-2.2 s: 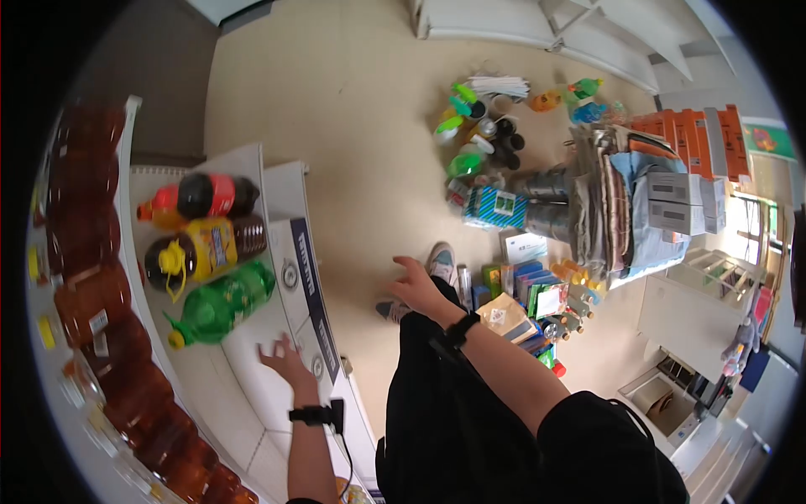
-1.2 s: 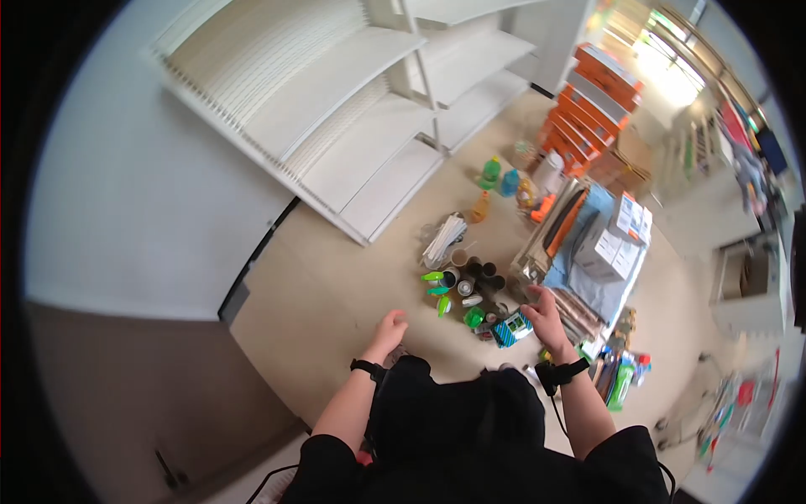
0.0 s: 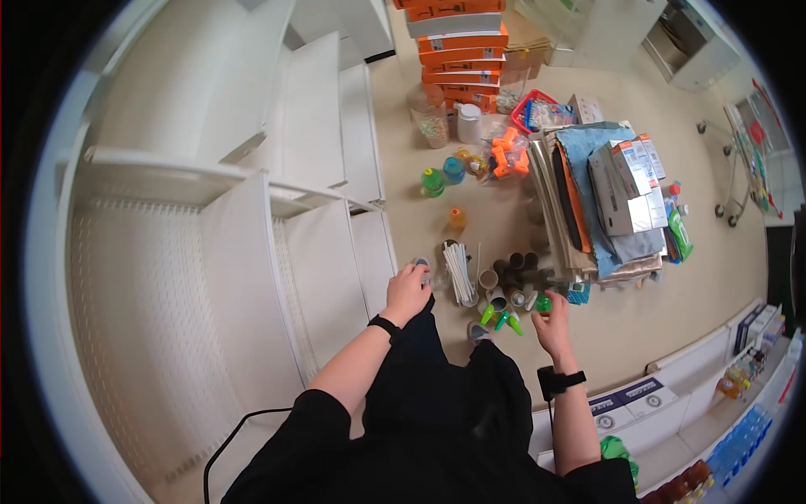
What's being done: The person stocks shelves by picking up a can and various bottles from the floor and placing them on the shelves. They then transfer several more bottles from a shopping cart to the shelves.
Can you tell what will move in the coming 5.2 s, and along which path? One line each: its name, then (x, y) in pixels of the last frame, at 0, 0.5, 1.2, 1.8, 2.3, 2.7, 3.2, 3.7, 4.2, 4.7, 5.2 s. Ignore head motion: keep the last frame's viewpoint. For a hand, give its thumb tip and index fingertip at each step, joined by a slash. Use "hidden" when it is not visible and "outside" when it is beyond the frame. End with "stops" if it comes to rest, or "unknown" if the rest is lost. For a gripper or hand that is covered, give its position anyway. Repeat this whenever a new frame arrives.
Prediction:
small green soda bottle: (432, 183) (432, 183) (422, 199) (414, 269) (569, 360) (658, 423) (668, 442) (651, 442) (649, 443) (638, 453) hidden
orange drink bottle with orange cap: (456, 220) (456, 220) (457, 223) (603, 389) (615, 452) (634, 463) (660, 458) (652, 464) (657, 438) (669, 400) (668, 396)
left hand: (426, 284)/(427, 273) (421, 209)/(421, 195) (416, 197)/(415, 187) (417, 264)/(414, 255) (580, 381)/(586, 367) (666, 438)/(674, 428) (678, 453)/(684, 449) (663, 456)/(665, 452) (659, 457)/(661, 457) (645, 452)/(646, 467) (624, 467)/(619, 478)
right hand: (534, 313)/(546, 291) (458, 229)/(457, 217) (462, 230)/(471, 226) (611, 413)/(617, 417) (615, 480)/(617, 486) (641, 480)/(640, 486) (665, 472)/(662, 480) (660, 470)/(652, 479) (671, 439)/(663, 445) (682, 397)/(676, 395) (681, 392)/(676, 390)

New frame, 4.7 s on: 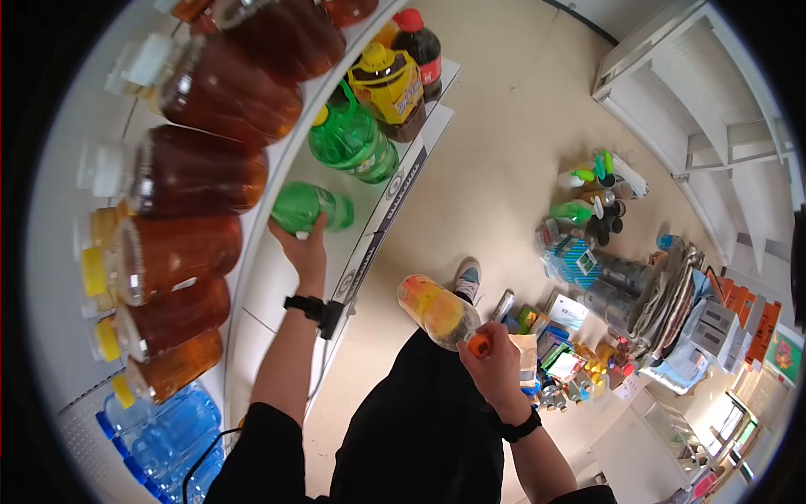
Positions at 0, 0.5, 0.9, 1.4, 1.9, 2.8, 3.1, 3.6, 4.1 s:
orange drink bottle with orange cap: (441, 312) (435, 311) (437, 307) (431, 307) (397, 296) (306, 175) stops
left hand: (325, 215)/(271, 207) (310, 163)/(282, 149) (310, 169)/(289, 143) (320, 179)/(298, 157) (403, 315)/(384, 277) (318, 180)/(279, 175) (327, 226)/(285, 221) (383, 161)/(322, 147) (385, 156)/(322, 152)
right hand: (460, 345)/(481, 331) (452, 345)/(473, 332) (451, 344)/(470, 332) (447, 342)/(467, 331) (397, 343)/(407, 317) (462, 344)/(469, 328) (468, 343)/(474, 326) (460, 242)/(470, 214) (391, 122)/(419, 71)

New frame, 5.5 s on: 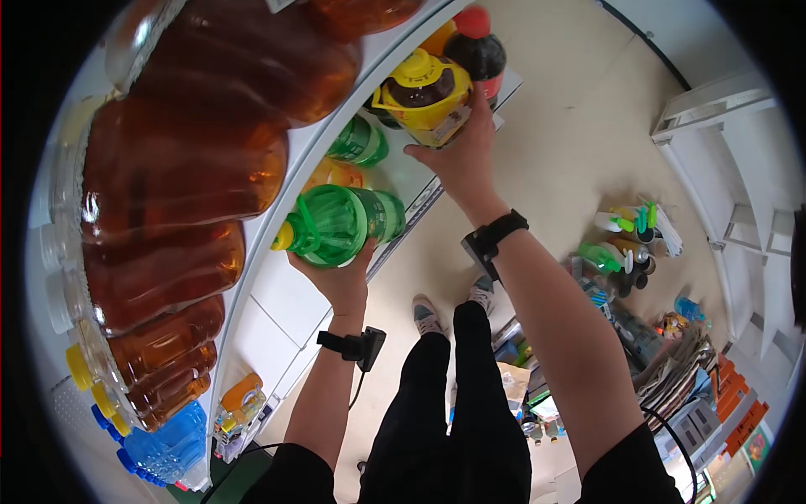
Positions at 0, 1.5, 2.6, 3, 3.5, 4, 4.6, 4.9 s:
orange drink bottle with orange cap: (334, 175) hidden hidden hidden hidden (312, 144) (343, 128) hidden
large green Sprite bottle with yellow cap: (340, 223) (314, 245) stops
large iced tea bottle with yellow label: (428, 100) (364, 186) stops
large dark cola bottle with red handle: (387, 117) (398, 92) (416, 110) (424, 108) stops
left hand: (374, 238)/(296, 230) (350, 251)/(278, 253) (338, 263)/(281, 258) (289, 239)/(285, 221) (298, 219)/(294, 203) (295, 206)/(292, 189) (306, 219)/(305, 205) (320, 238)/(318, 223)
right hand: (411, 149)/(480, 81) (367, 94)/(400, 43) (394, 122)/(417, 63) (467, 217)/(488, 190) (477, 338)/(488, 323) (495, 337)/(506, 322) (489, 343)/(501, 328) (483, 339)/(496, 322)

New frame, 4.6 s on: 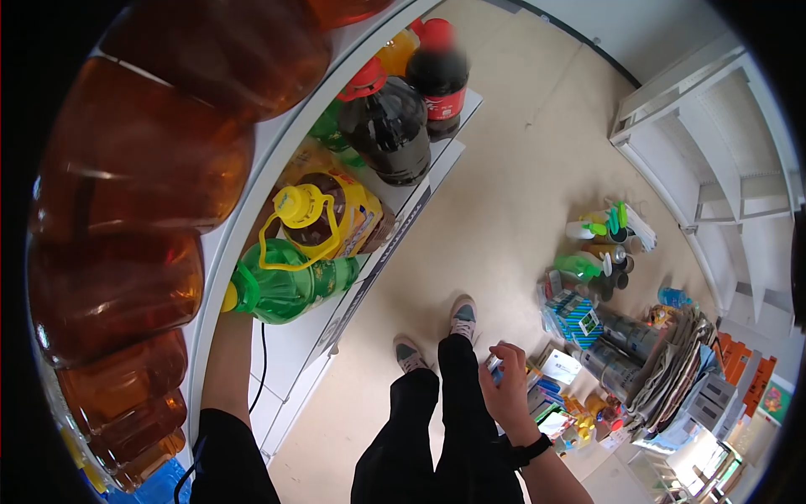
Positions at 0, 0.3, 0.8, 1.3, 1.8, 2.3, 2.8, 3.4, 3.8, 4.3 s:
orange drink bottle with orange cap: (306, 164) hidden hidden hidden hidden hidden (266, 114) (266, 114) (266, 114) hidden
large green Sprite bottle with yellow cap: (290, 280) (290, 280) (293, 279) (296, 279) (297, 276) (297, 268) (296, 260) stops
large iced tea bottle with yellow label: (332, 215) (332, 215) (332, 211) (339, 201) (345, 189) (346, 196) stops
left hand: (275, 262)/(272, 246) (290, 280)/(287, 265) (337, 293)/(316, 275) (338, 294)/(313, 274) (339, 292)/(314, 272) (350, 283)/(326, 269) (354, 323)/(334, 309) (451, 319)/(443, 307) (518, 289)/(510, 270) (607, 182)/(591, 169)
right hand: (485, 367)/(494, 350) (478, 365)/(488, 345) (341, 264)/(378, 196) (348, 246)/(383, 187) (363, 235)/(402, 187) (462, 379)/(477, 359) (504, 419)/(518, 409) (542, 439)/(546, 436) (542, 417)/(544, 417) (563, 350)/(559, 356)

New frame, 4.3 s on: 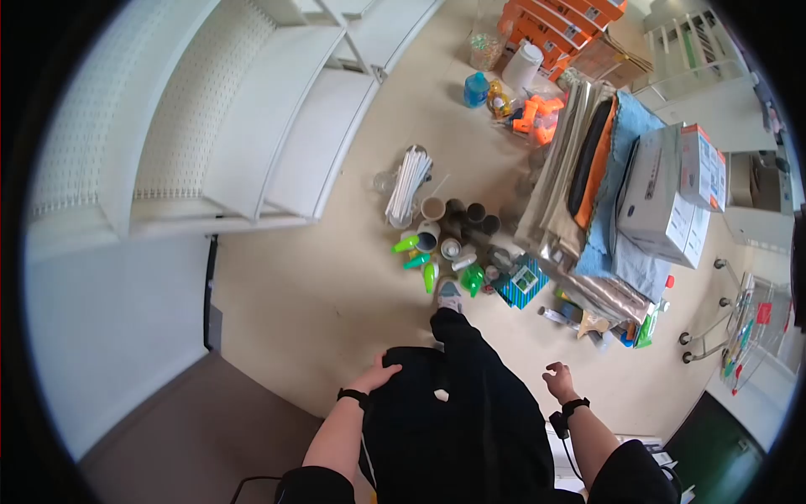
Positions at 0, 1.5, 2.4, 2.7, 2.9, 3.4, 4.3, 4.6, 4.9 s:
blue drink bottle with teal cap: (476, 89) (476, 89) (477, 89) (471, 96) (469, 102) (438, 255) (448, 492) outside outside
left hand: (400, 367)/(386, 355) (391, 222)/(410, 191) (441, 54)/(449, 52) (432, 67)/(443, 64) (432, 93)/(475, 78) (414, 302)/(486, 248) outside outside outside
right hand: (543, 375)/(549, 368) (450, 306)/(480, 298) (477, 80)/(481, 79) (470, 87)/(482, 88) (466, 88)/(483, 87) (454, 354)/(506, 338) outside outside outside

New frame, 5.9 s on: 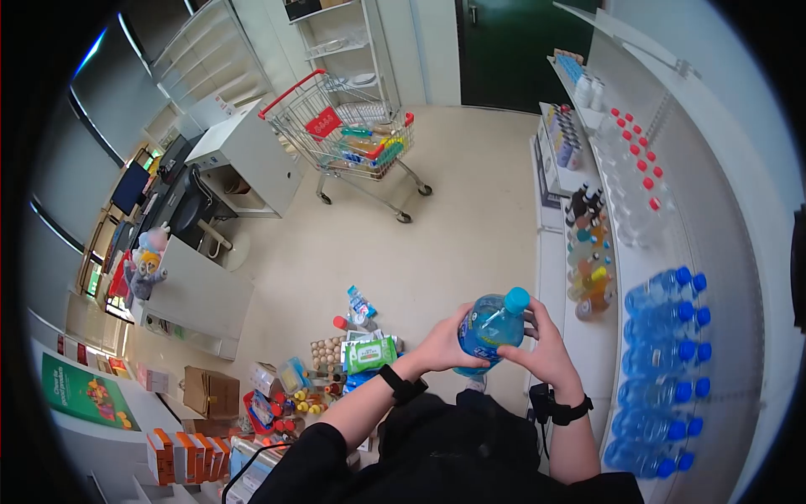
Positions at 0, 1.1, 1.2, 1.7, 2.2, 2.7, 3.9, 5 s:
blue drink bottle with teal cap: (490, 330) (559, 320) (560, 350) (555, 472) (574, 493) (575, 499) hidden hidden
left hand: (488, 364)/(485, 303) (535, 328)/(577, 336) (537, 353)/(575, 368) (544, 474)/(571, 471) (568, 497)/(596, 489) (564, 502)/(584, 498) (555, 498)/(554, 491) (402, 201)/(395, 200)
right hand: (497, 352)/(518, 296) (554, 328)/(569, 323) (557, 357)/(573, 354) (482, 491)/(488, 501) (465, 463)/(466, 470) (463, 461)/(464, 467) (466, 459)/(464, 466) (411, 164)/(404, 160)

